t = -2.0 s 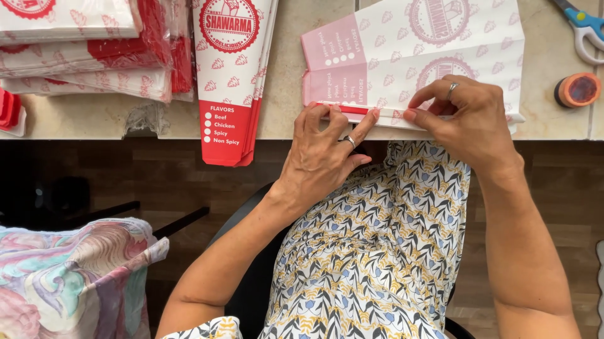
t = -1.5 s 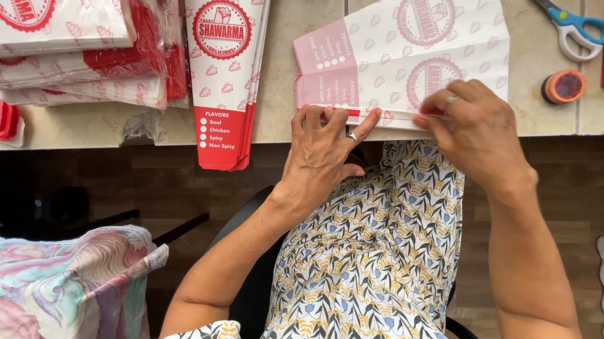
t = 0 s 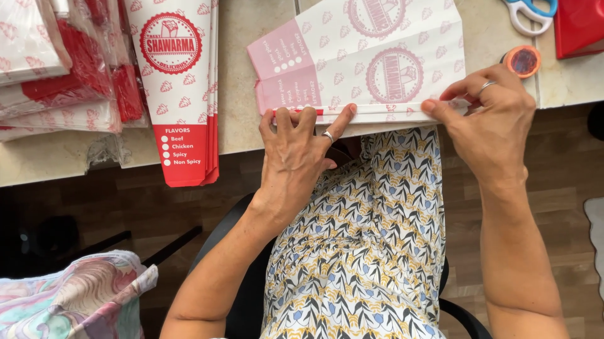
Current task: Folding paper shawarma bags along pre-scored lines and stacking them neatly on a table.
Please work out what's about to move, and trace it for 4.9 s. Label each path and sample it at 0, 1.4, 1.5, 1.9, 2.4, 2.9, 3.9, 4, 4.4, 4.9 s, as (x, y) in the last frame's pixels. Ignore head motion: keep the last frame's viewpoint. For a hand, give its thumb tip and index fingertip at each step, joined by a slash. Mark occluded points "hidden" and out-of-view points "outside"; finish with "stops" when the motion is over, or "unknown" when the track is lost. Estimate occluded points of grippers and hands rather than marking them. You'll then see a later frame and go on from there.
red and white paper shawarma bag: (372, 57) (369, 53) (369, 54) (368, 53) (360, 52) (358, 56) stops
small orange tape roll: (522, 62) (387, 115) (389, 115) (376, 112) (330, 114) (308, 105) hidden hidden hidden (239, 97)
left hand: (334, 165)/(353, 106) (335, 166)/(353, 108) (335, 164)/(352, 109) (337, 163)/(352, 107) (314, 129)/(312, 108) (331, 131)/(314, 105) (313, 116)/(301, 100) (332, 120)/(326, 104) (246, 101)/(244, 83) (306, 128)/(308, 118)
right hand: (424, 101)/(445, 97) (373, 121)/(379, 104) (382, 120)/(386, 104) (373, 114)/(376, 100) (325, 121)/(325, 108) (312, 124)/(321, 78) (355, 114)/(353, 112) (354, 114)/(352, 112) (354, 116)/(355, 114) (351, 108)/(361, 112)

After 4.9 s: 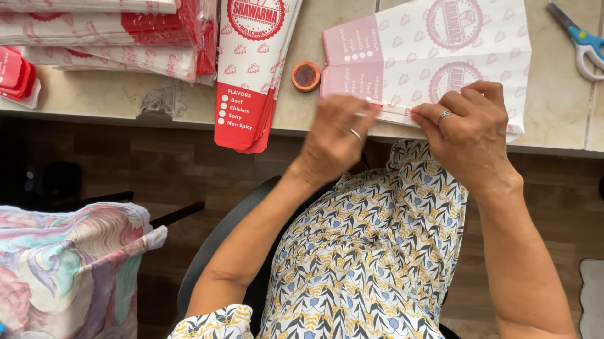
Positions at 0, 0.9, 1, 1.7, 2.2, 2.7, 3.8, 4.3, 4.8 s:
red and white paper shawarma bag: (434, 61) (433, 49) (432, 47) (423, 56) (431, 73) (433, 76) (435, 81) stops
left hand: (364, 117)/(372, 106) (409, 137)/(401, 99) (408, 136)/(401, 99) (406, 134)/(400, 98) (402, 130)/(395, 105) (353, 85)/(358, 92) (358, 81)/(359, 91) (363, 87)/(376, 89) (366, 84)/(371, 96)
right hand: (409, 107)/(419, 113) (423, 77)/(425, 73) (431, 38)/(435, 33) (438, 7)/(449, 4) (409, 94)/(411, 99) (408, 97)/(413, 100) (464, 110)/(471, 115) (483, 118)/(488, 120) (493, 121)/(491, 119)

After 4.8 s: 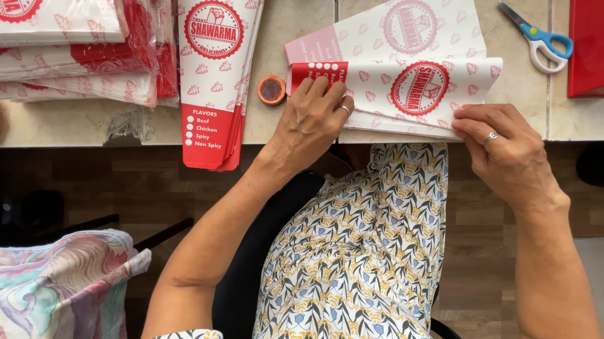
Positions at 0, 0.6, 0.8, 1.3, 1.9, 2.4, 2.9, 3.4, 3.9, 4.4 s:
red and white paper shawarma bag: (398, 89) (397, 86) (396, 85) (403, 87) (392, 79) (400, 79) (388, 81) (393, 87) stops
small orange tape roll: (271, 89) (271, 89) (271, 89) (271, 89) (355, 74) (331, 67) (388, 62) (467, 55) (460, 118) (430, 88)
left hand: (330, 96)/(336, 107) (355, 120)/(362, 105) (383, 151)/(373, 102) (384, 137)/(373, 107) (385, 154)/(386, 102) (384, 148)/(385, 101) (381, 156)/(385, 103) stops
right hand: (457, 122)/(455, 121) (467, 131)/(441, 124) (438, 138)/(439, 124) (306, 100)/(302, 88) (351, 80)/(345, 71) (327, 71)/(319, 60) (377, 71)/(376, 56) (450, 64)/(453, 43) (450, 127)/(458, 110) (413, 95)/(419, 77)

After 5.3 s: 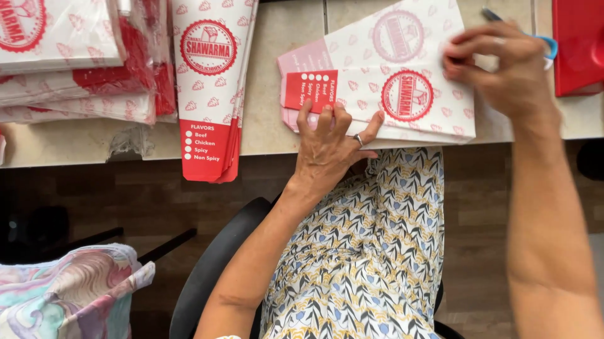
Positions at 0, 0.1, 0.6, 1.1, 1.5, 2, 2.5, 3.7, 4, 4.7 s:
red and white paper shawarma bag: (386, 94) (387, 93) (390, 88) (389, 89) (385, 86) (210, 87) (209, 78) (210, 70) stops
red and white paper shawarma bag: (377, 57) (377, 57) (377, 57) (377, 57) (377, 57) (377, 57) (377, 57) (385, 73) stops
small orange tape roll: (458, 61) (475, 61) (281, 82) (521, 79) (517, 81) (515, 84) (521, 87) (515, 83) stops
left hand: (379, 158)/(380, 112) (378, 158)/(382, 112) (384, 148)/(361, 126) (345, 127)/(381, 103) (355, 107)/(381, 93) (195, 111)/(182, 103) (234, 121)/(189, 107) (351, 121)/(345, 122) (353, 120)/(344, 122) (356, 124)/(345, 121)
right hand: (439, 67)/(446, 49) (459, 71)/(469, 50) (281, 93)/(274, 82) (499, 80)/(518, 64) (499, 85)/(525, 63) (499, 84)/(524, 63) (507, 86)/(522, 74) (399, 127)/(405, 124) (401, 126)/(407, 124) (404, 125)/(407, 124)

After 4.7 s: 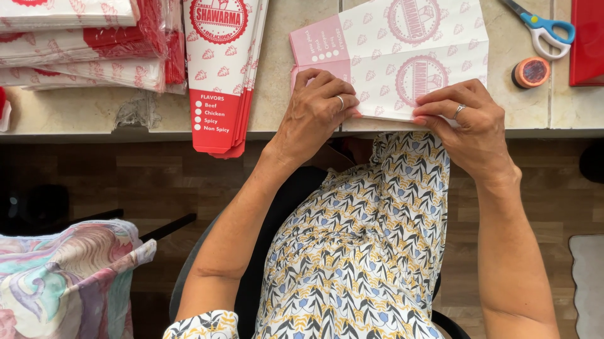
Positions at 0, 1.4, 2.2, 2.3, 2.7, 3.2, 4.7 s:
red and white paper shawarma bag: (398, 57) (398, 58) (399, 58) (399, 58) (398, 57) (400, 58) (386, 51)
left hand: (365, 110)/(354, 106) (363, 115)/(354, 104) (364, 105)/(354, 104) (364, 110)/(354, 104) (360, 111)/(354, 103) (362, 101)/(355, 102) (316, 103)/(309, 101)
right hand: (413, 114)/(416, 113) (406, 115)/(417, 111) (411, 105)/(418, 106) (412, 103)/(419, 105) (410, 107)/(418, 106) (403, 109)/(415, 107) (360, 106)/(365, 106)

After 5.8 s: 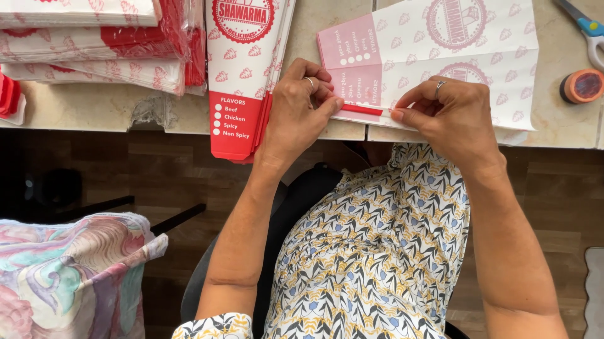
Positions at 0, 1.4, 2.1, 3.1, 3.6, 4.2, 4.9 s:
small orange tape roll: (582, 87) (582, 87) (582, 87) (582, 87) (582, 87) (590, 85) (494, 130)
left hand: (338, 99)/(331, 103) (384, 148)/(389, 112) (384, 177)/(407, 110) (376, 169)/(412, 112) stops
right hand: (389, 113)/(397, 107) (432, 113)/(439, 112) (435, 118)/(451, 114) (475, 121)/(490, 118) (479, 123)/(506, 120) (561, 77)/(584, 81) (474, 131)/(486, 119)

